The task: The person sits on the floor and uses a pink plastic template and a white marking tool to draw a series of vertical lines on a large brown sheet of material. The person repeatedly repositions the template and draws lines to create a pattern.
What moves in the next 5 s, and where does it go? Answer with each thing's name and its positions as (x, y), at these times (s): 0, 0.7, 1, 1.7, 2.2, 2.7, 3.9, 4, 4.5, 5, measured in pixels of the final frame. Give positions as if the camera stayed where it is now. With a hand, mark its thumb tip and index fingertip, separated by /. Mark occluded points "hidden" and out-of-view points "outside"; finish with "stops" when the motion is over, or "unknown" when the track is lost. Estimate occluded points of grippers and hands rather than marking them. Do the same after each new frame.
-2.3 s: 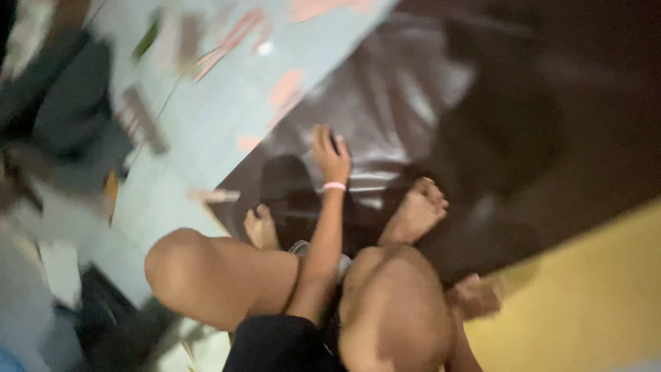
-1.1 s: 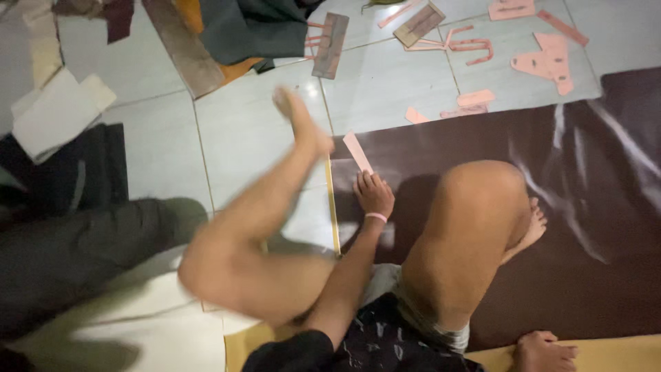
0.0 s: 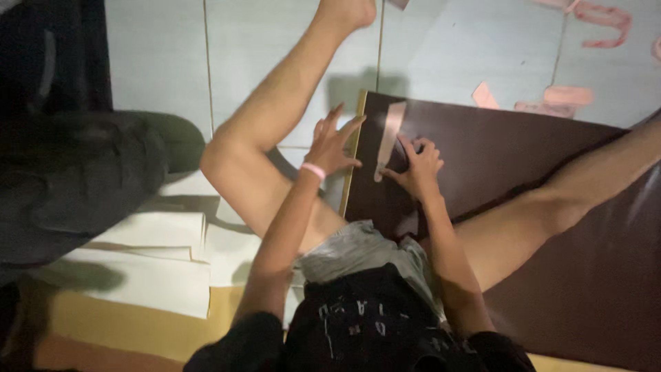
pink strap-shaped template: (389, 139) (382, 139) (382, 138) (381, 136) (379, 139) (385, 127) stops
thin marking pen: hidden hidden hidden hidden (427, 138) (372, 160) (413, 97) (407, 108) (377, 179) (383, 172)
left hand: (358, 168)/(360, 119) (360, 179)/(369, 127) (362, 182)/(373, 128) (361, 182)/(374, 128) (391, 158)/(385, 138) (406, 155)/(396, 131) (383, 157)/(386, 120) (375, 168)/(384, 121) stops
right hand: (383, 176)/(402, 140) (374, 177)/(388, 138) (372, 178)/(387, 140) (371, 174)/(386, 138) (404, 148)/(411, 129) (378, 170)/(371, 165) (425, 105)/(417, 96) (415, 124)/(406, 112) (392, 191)/(380, 179) (396, 179)/(388, 168)

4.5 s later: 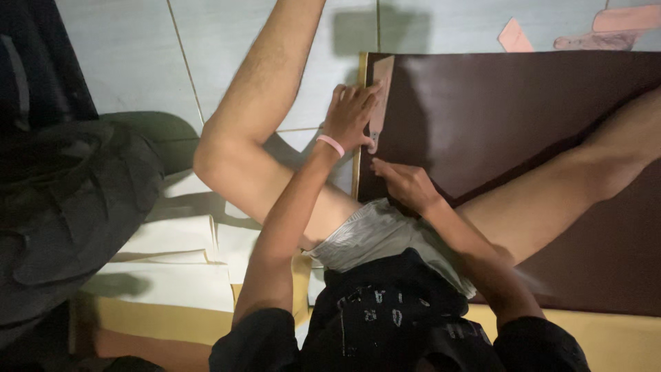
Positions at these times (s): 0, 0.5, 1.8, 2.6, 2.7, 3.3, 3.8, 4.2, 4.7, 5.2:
pink strap-shaped template: (379, 103) (380, 106) (345, 91) (388, 118) (386, 117) (385, 115) (386, 114) (387, 112) (389, 107) (390, 107)
thin marking pen: (375, 162) (382, 154) (441, 110) (434, 113) (433, 110) (432, 111) (432, 110) (436, 85) (379, 139) (398, 64)
left hand: (371, 149)/(375, 97) (368, 150)/(375, 95) (340, 103)/(337, 88) (371, 142)/(374, 96) (370, 148)/(379, 95) (371, 152)/(381, 103) (375, 150)/(380, 102) (401, 138)/(404, 109) (401, 144)/(405, 116) (406, 115)/(394, 94)
right hand: (393, 174)/(378, 163) (396, 160)/(387, 149) (466, 118)/(454, 115) (387, 150)/(400, 111) (386, 147)/(398, 109) (384, 147)/(398, 109) (384, 145)/(398, 108) (419, 100)/(420, 91) (391, 147)/(376, 141) (410, 66)/(402, 61)

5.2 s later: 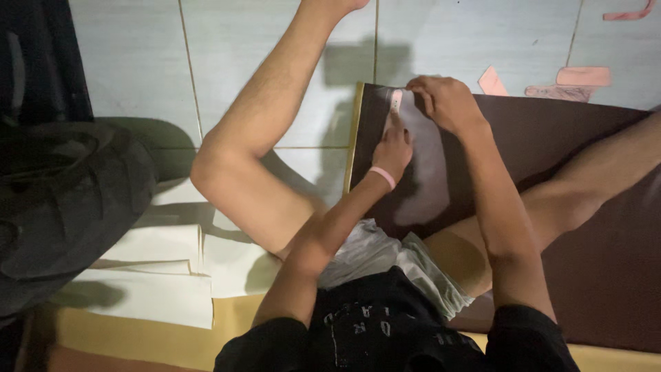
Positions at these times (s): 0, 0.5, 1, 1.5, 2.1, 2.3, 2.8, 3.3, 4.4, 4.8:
pink strap-shaped template: (393, 126) (392, 133) (394, 130) (396, 127) (393, 130) (392, 130) (390, 134) (377, 158) (413, 144) (406, 141)
thin marking pen: (408, 88) (409, 94) (403, 158) (400, 177) (411, 112) (410, 105) (436, 114) hidden (445, 148) (440, 145)
left hand: (407, 135)/(397, 114) (380, 137)/(396, 110) (382, 145)/(396, 108) (382, 157)/(396, 109) (379, 155)/(390, 129) (381, 150)/(397, 132) (374, 155)/(399, 134) (382, 170)/(385, 157) (386, 157)/(384, 124) (391, 170)/(398, 128)
right hand: (420, 91)/(412, 85) (419, 99)/(414, 92) (411, 169)/(401, 161) (413, 192)/(405, 177) (421, 119)/(416, 108) (421, 109)/(416, 101) (440, 127)/(438, 115) outside (408, 177)/(425, 143) (399, 172)/(416, 136)

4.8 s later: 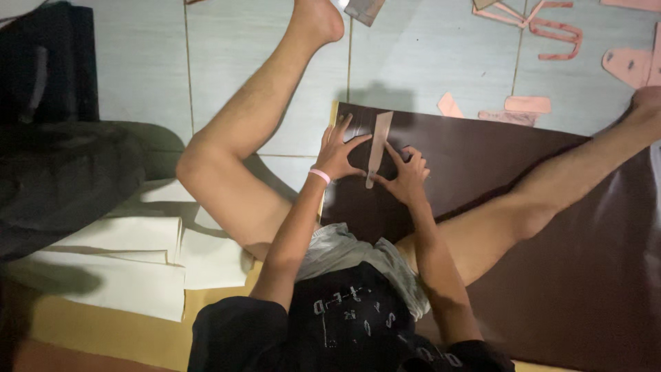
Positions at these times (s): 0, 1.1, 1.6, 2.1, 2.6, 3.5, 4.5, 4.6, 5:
pink strap-shaped template: (378, 149) (387, 139) (386, 137) (389, 144) stops
thin marking pen: (410, 154) (377, 154) (380, 151) (398, 111) (396, 166) (392, 192) (391, 179) (392, 181) (391, 176)
left hand: (364, 176)/(370, 136) (397, 180)/(400, 161) (385, 173)/(395, 159) (402, 163)/(401, 147) (375, 176)/(389, 135) (376, 182)/(384, 140) (374, 178)/(392, 149) stops
right hand: (371, 179)/(388, 145) (393, 160)/(386, 156) (385, 167)/(377, 165) (412, 112)/(403, 108) (402, 179)/(396, 161) (403, 197)/(395, 187) (402, 188)/(394, 178) stops

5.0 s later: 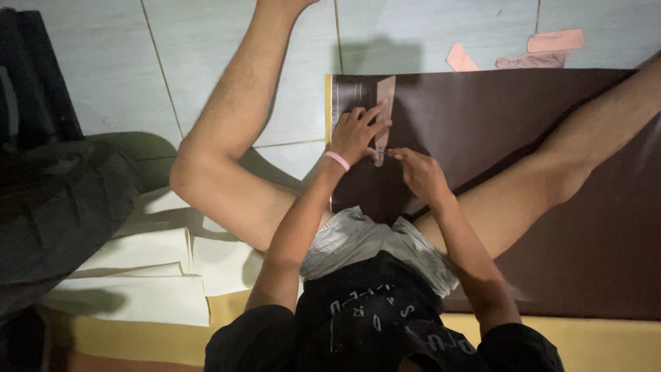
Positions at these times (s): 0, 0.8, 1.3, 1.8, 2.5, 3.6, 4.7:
pink strap-shaped template: (383, 119) (376, 119) (376, 121) (408, 140) (399, 129) stops
thin marking pen: (389, 153) (432, 127) (456, 127) (464, 137) (437, 127) (435, 126) (405, 96)
left hand: (373, 158)/(388, 123) (365, 127)/(356, 115) (381, 140)/(370, 118) (403, 146)/(408, 144) (388, 158)/(394, 117) (387, 159)/(390, 115) (401, 154)/(411, 135)
right hand: (404, 159)/(394, 150) (453, 135)/(442, 132) (474, 131)/(463, 126) (475, 133)/(468, 133) (400, 165)/(410, 124) (397, 162)/(409, 123) (408, 103)/(405, 97)

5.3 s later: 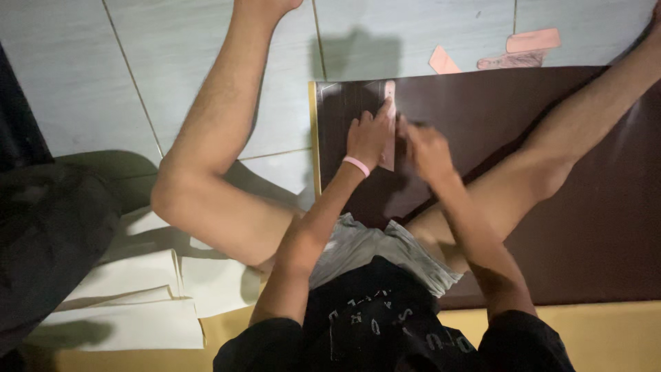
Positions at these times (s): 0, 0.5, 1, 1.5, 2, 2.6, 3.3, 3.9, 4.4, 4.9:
pink strap-shaped template: (389, 126) (390, 122) (389, 121) (387, 121) (382, 128) (390, 125) (399, 122) (399, 97) (360, 134) (363, 120)
thin marking pen: (402, 124) (387, 167) (397, 169) (400, 99) (421, 102) (449, 105) (436, 120) hidden hidden hidden
left hand: (383, 131)/(384, 117) (378, 146)/(383, 118) (380, 145)/(383, 117) (379, 141)/(385, 116) (376, 142)/(385, 117) (355, 132)/(357, 119) (378, 140)/(375, 113) (345, 6)/outside unknown
right hand: (412, 143)/(405, 124) (408, 183)/(394, 169) (413, 179)/(401, 169) (410, 103)/(403, 98) (396, 101)/(391, 89) (455, 106)/(449, 104) (399, 164)/(409, 113) (394, 147)/(408, 99) (368, 166)/(374, 122) (364, 156)/(373, 111)

